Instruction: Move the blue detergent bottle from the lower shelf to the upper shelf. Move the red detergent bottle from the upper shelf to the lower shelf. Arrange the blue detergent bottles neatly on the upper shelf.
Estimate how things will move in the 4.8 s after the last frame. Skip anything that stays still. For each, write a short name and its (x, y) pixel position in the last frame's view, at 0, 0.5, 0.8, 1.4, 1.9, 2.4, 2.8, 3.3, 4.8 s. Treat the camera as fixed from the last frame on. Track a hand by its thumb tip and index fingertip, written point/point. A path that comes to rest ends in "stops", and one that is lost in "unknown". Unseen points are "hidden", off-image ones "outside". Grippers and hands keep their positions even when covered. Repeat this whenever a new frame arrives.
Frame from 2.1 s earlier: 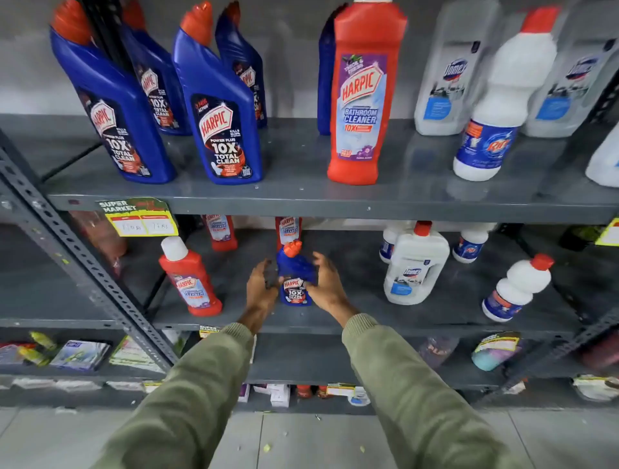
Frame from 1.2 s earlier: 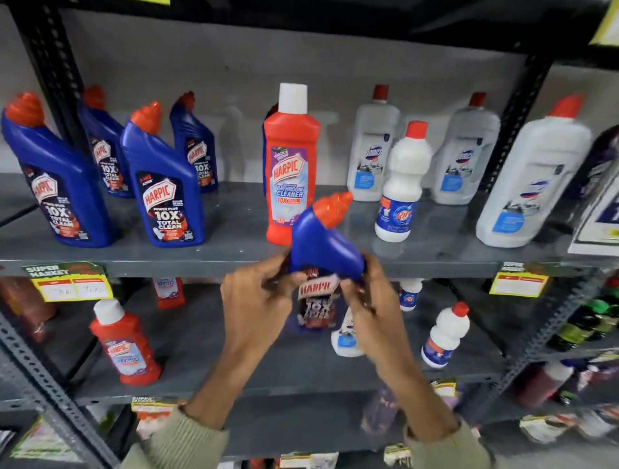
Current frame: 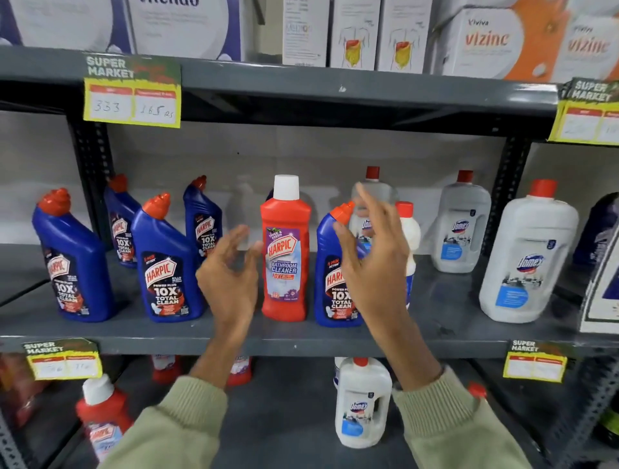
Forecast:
blue Harpic toilet cleaner bottle: (336, 270) (336, 270) (336, 270) (336, 270) (336, 270) (336, 270) (336, 270) (341, 265) (242, 262)
red Harpic bathroom cleaner bottle: (284, 254) (269, 258) (231, 297) (223, 422) (219, 410) (218, 412) (224, 406) stops
left hand: (261, 244)/(244, 227) (255, 256)/(254, 240) (216, 314)/(218, 290) (209, 436)/(212, 414) (205, 420)/(207, 416) (208, 422)/(203, 406) (243, 373)/(234, 342) (327, 282)/(325, 283) (288, 280)/(270, 244)
right hand: (334, 220)/(359, 185) (265, 221)/(282, 189) (218, 295)/(242, 226) (220, 427)/(233, 388) (213, 408)/(230, 375) (215, 413)/(234, 374) (269, 359)/(272, 344) (354, 285)/(356, 279) (320, 265)/(333, 251)

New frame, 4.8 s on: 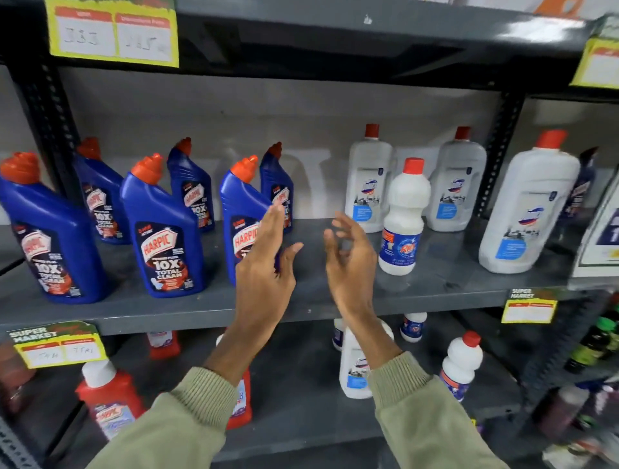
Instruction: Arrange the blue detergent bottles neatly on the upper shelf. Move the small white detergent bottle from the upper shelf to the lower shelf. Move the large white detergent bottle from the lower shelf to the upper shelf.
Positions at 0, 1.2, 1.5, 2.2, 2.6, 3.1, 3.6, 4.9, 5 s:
small white bottle with red cap: (404, 219) (389, 343) (350, 388) (331, 374) stops
large white Domex bottle: (361, 363) (361, 363) (361, 363) (361, 363) (363, 356) (409, 375) (466, 272) (394, 203) (394, 203)
left hand: (303, 244)/(281, 207) (385, 375)/(382, 347) (347, 411)/(350, 387) (328, 395)/(308, 368) (366, 335)/(350, 317) (405, 357)/(400, 334) (495, 199)/(492, 190) (354, 330)/(353, 322) (335, 362)/(324, 346)
right hand: (334, 227)/(344, 212) (398, 376)/(394, 340) (350, 410)/(353, 375) (356, 385)/(357, 373) (385, 348)/(381, 342) (439, 375)/(435, 369) (522, 254)/(497, 255) (423, 320)/(412, 321) (385, 351)/(379, 340)

